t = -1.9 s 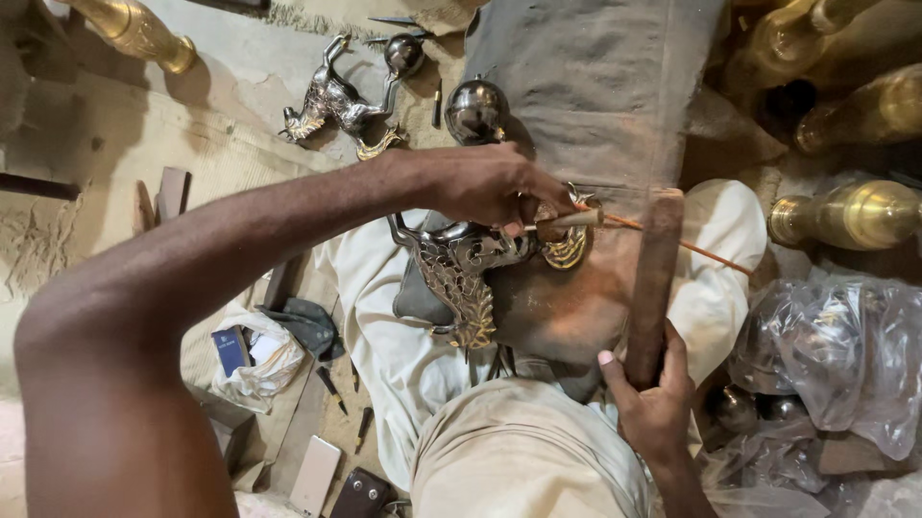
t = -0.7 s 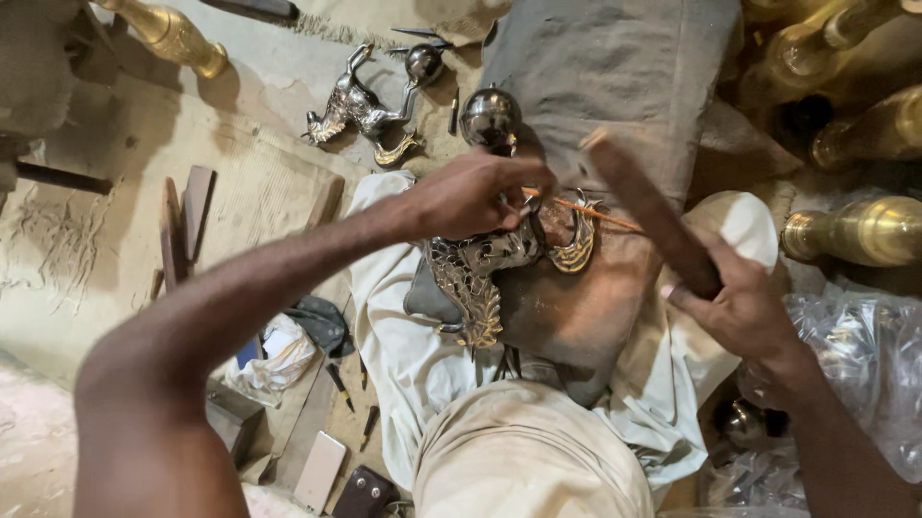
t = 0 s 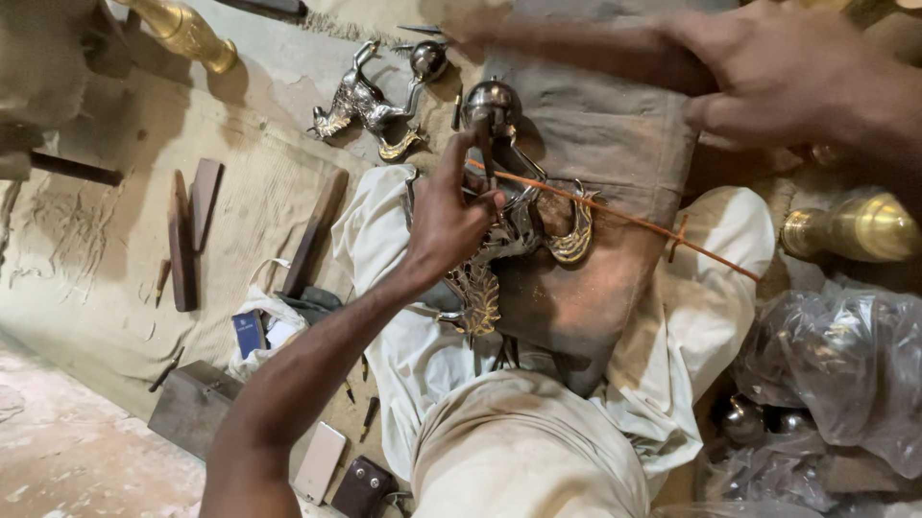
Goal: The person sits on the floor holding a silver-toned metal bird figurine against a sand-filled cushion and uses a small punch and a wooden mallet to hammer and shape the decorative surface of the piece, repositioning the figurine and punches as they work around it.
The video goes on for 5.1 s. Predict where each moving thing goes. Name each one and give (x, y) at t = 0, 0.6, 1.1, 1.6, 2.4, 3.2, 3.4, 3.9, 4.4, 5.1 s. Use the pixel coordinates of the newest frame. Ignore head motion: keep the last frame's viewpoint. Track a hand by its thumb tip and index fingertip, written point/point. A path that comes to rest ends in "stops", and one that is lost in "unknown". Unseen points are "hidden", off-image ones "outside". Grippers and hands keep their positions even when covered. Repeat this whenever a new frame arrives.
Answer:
wooden mallet stick: (605, 50) (660, 133) (704, 277) (657, 285) (674, 273) (693, 290) (758, 282) (696, 135) (722, 106) (743, 123)
small metal punch: (487, 158) (527, 152) (588, 197) (593, 204) (607, 184) (646, 204) (628, 109) (562, 167) (596, 182) (616, 191)
left hand: (497, 196)/(478, 133) (514, 188)/(534, 125) (545, 205)/(607, 183) (550, 214)/(607, 201) (560, 195)/(620, 177) (598, 188)/(666, 189) (622, 146)/(669, 72) (584, 193)/(547, 142) (612, 206)/(583, 154) (625, 224)/(608, 171)
right hand: (684, 115)/(671, 28) (723, 198)/(711, 111) (631, 336)/(662, 322) (617, 353)/(654, 317) (636, 348)/(669, 314) (661, 356)/(691, 323) (692, 349)/(738, 318) (790, 168)/(779, 103) (843, 93)/(795, 47) (857, 154)/(843, 74)

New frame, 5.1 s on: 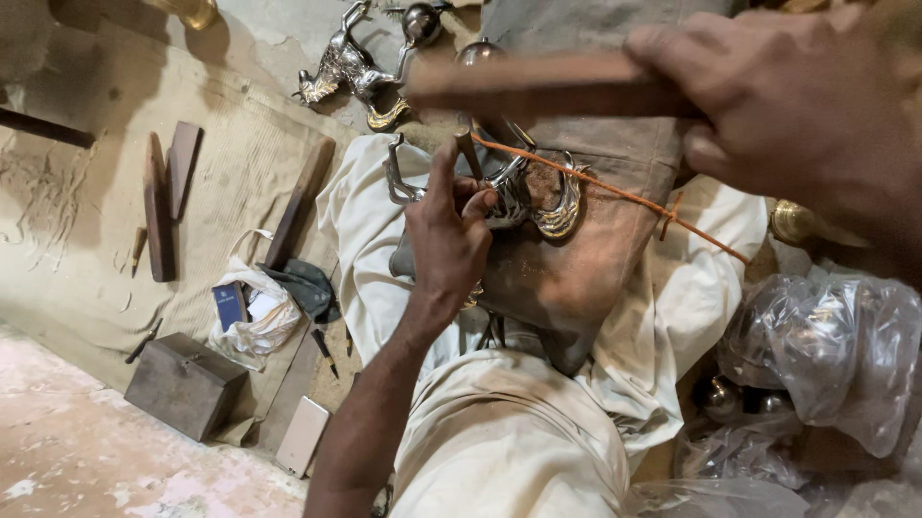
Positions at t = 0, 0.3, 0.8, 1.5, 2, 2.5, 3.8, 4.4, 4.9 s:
wooden mallet stick: (569, 86) (612, 84) (623, 188) (677, 298) (626, 311) (625, 251) (570, 165) (621, 191) (637, 242)
small metal punch: (470, 158) (492, 165) (508, 193) (539, 233) (553, 253) (530, 194) (482, 217) (506, 213) (529, 228)
left hand: (484, 194)/(456, 136) (484, 212)/(489, 138) (496, 216)/(507, 159) (508, 240)/(564, 216) (515, 252)/(574, 240) (507, 218)/(538, 169) (501, 232)/(478, 200) (505, 231)/(504, 195) (498, 237)/(541, 196)
right hand: (671, 121)/(654, 35) (711, 168)/(691, 97) (691, 237)/(702, 167) (608, 342)/(650, 303) (597, 362)/(638, 337) (651, 319)/(669, 255) (680, 213)/(665, 156) (688, 249)/(692, 185) (659, 303)/(693, 230)

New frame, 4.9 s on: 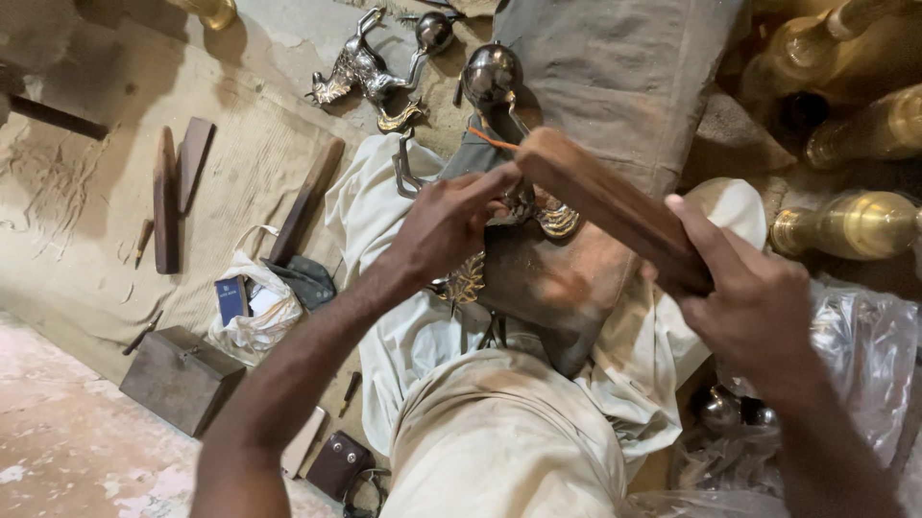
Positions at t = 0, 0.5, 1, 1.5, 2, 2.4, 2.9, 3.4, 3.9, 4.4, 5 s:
wooden mallet stick: (619, 211) (651, 282) (620, 282) (652, 250) (697, 170) (616, 160) (576, 175) (591, 203) (682, 194) (698, 259) (622, 285)
small metal punch: (511, 194) (544, 208) (560, 206) (568, 192) (537, 181) (507, 187) (485, 213) (499, 203) (514, 192) (524, 211) (524, 222)
left hand: (481, 206)/(523, 160) (516, 218)/(564, 198) (523, 212)/(577, 190) (528, 204)/(585, 180) (507, 205)/(546, 151) (497, 216)/(508, 155) (506, 207)/(482, 183) (485, 207)/(460, 181) (502, 220)/(530, 162) (501, 228)/(551, 196) (487, 231)/(549, 206)
right hand: (641, 274)/(675, 197) (583, 335)/(647, 290) (594, 344)/(642, 304) (638, 316)/(677, 272) (688, 248)/(718, 175) (716, 212)/(692, 124) (692, 198)/(643, 117) (680, 250)/(674, 163) (670, 266)/(725, 215) (608, 329)/(658, 287) (582, 347)/(638, 308)

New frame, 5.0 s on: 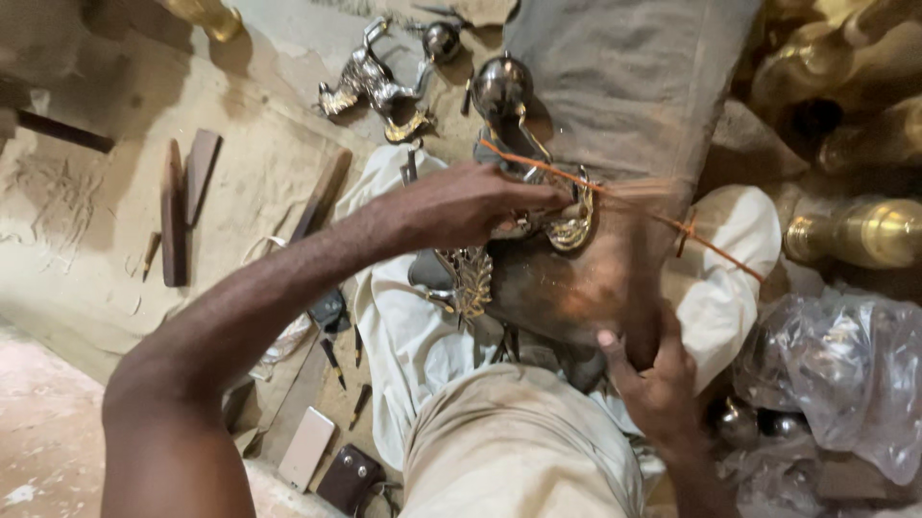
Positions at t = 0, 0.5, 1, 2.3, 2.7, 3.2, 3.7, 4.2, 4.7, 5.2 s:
wooden mallet stick: (641, 276) (658, 259) (663, 268) (685, 132) (539, 134) (525, 162) (495, 106) (519, 73) (667, 197) (687, 239)
small metal punch: (547, 213) (467, 100) (581, 182) (512, 166) (468, 190) (457, 182) (445, 174) (449, 167) (501, 186) (521, 198)
left hand: (510, 223)/(574, 196) (470, 152)/(477, 80) (542, 198)/(597, 176) (496, 192)/(523, 144) (476, 195)/(464, 168) (465, 199)/(436, 179) (465, 191)/(437, 154) (468, 195)/(445, 159) (483, 200)/(523, 167) (486, 209)/(537, 184)
right hand: (603, 338)/(657, 299) (625, 323)/(677, 281) (631, 330)/(683, 290) (708, 225)/(735, 124) (660, 169)/(635, 71) (672, 167)/(614, 95) (638, 133)/(612, 40) (667, 137)/(652, 89) (644, 276)/(700, 230) (645, 280)/(690, 255)

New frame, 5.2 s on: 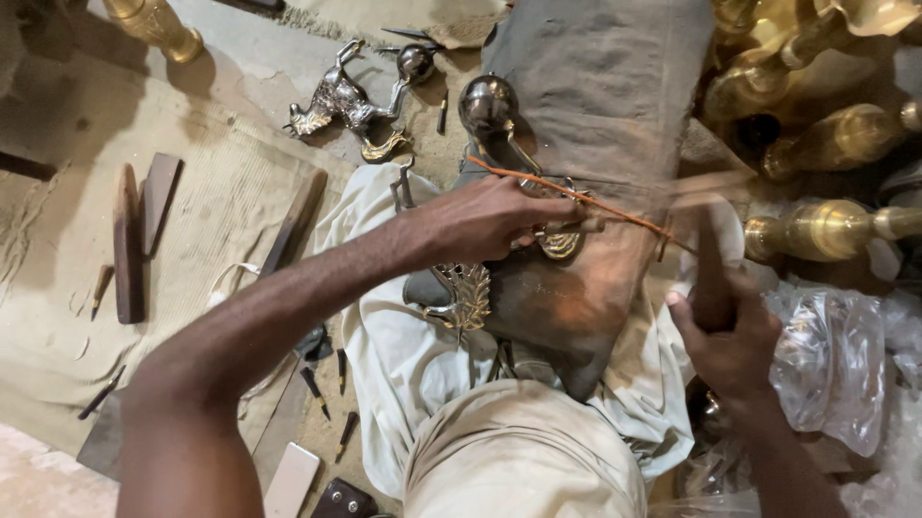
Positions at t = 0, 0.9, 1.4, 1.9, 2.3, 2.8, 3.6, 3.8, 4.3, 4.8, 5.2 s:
wooden mallet stick: (713, 259) (553, 205) (489, 252) (482, 234) (597, 206) (689, 252) (574, 206) (560, 220) (541, 262) (532, 248) (522, 238)
small metal punch: (571, 227) hidden hidden hidden (484, 218) (532, 222) hidden hidden hidden hidden (432, 271)
left hand: (532, 238)/(588, 214) (484, 244)/(460, 219) (465, 268)/(458, 250) (471, 255)/(444, 237) (486, 237)/(483, 196) (505, 237)/(555, 206) (470, 244)/(488, 206) (470, 247)/(473, 226) (466, 264)/(448, 238) (454, 252)/(428, 240) (452, 256)/(428, 242)
right hand: (674, 298)/(718, 273) (665, 227)/(656, 153) (604, 220)/(586, 162) (594, 202)/(582, 148) (670, 265)/(666, 199) (640, 300)/(672, 284) (665, 247)/(652, 178) (660, 243)/(637, 181) (642, 254)/(584, 214) (642, 265)/(619, 214) (625, 271)/(633, 222)

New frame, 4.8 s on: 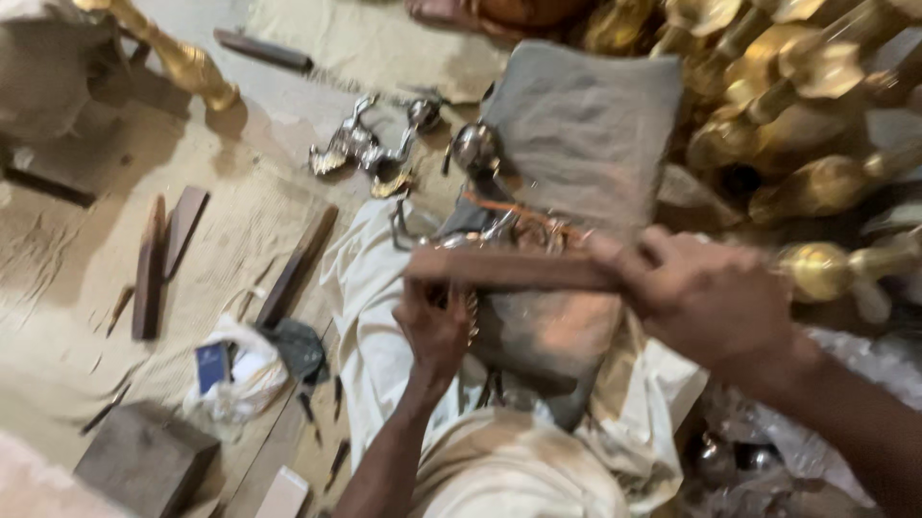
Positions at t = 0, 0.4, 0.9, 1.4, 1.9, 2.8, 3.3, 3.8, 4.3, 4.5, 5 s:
wooden mallet stick: (530, 270) (521, 260) (499, 265) (474, 267) (448, 277) (650, 302) (596, 257) (516, 255) (479, 280) (476, 271) (506, 256)
small metal punch: hidden (436, 291) (442, 298) (446, 300) (448, 307) (525, 263) (502, 236) (474, 276) (447, 316) (437, 311) (442, 299)
left hand: (458, 274)/(434, 262) (456, 278)/(434, 264) (454, 276)/(439, 266) (462, 281)/(450, 269) (460, 280)/(452, 266) (509, 271)/(546, 254) (478, 261)/(517, 231) (457, 276)/(454, 263) (463, 295)/(457, 284) (451, 291)/(451, 282) (452, 284)/(446, 268)
right hand: (634, 288)/(612, 240) (617, 292)/(622, 245) (571, 248)/(532, 210) (547, 245)/(506, 213) (553, 247)/(511, 211) (601, 357)/(633, 325) (621, 313)/(640, 265) (597, 263)/(580, 205) (574, 273)/(543, 225) (563, 259)/(538, 217) (573, 251)/(541, 206)

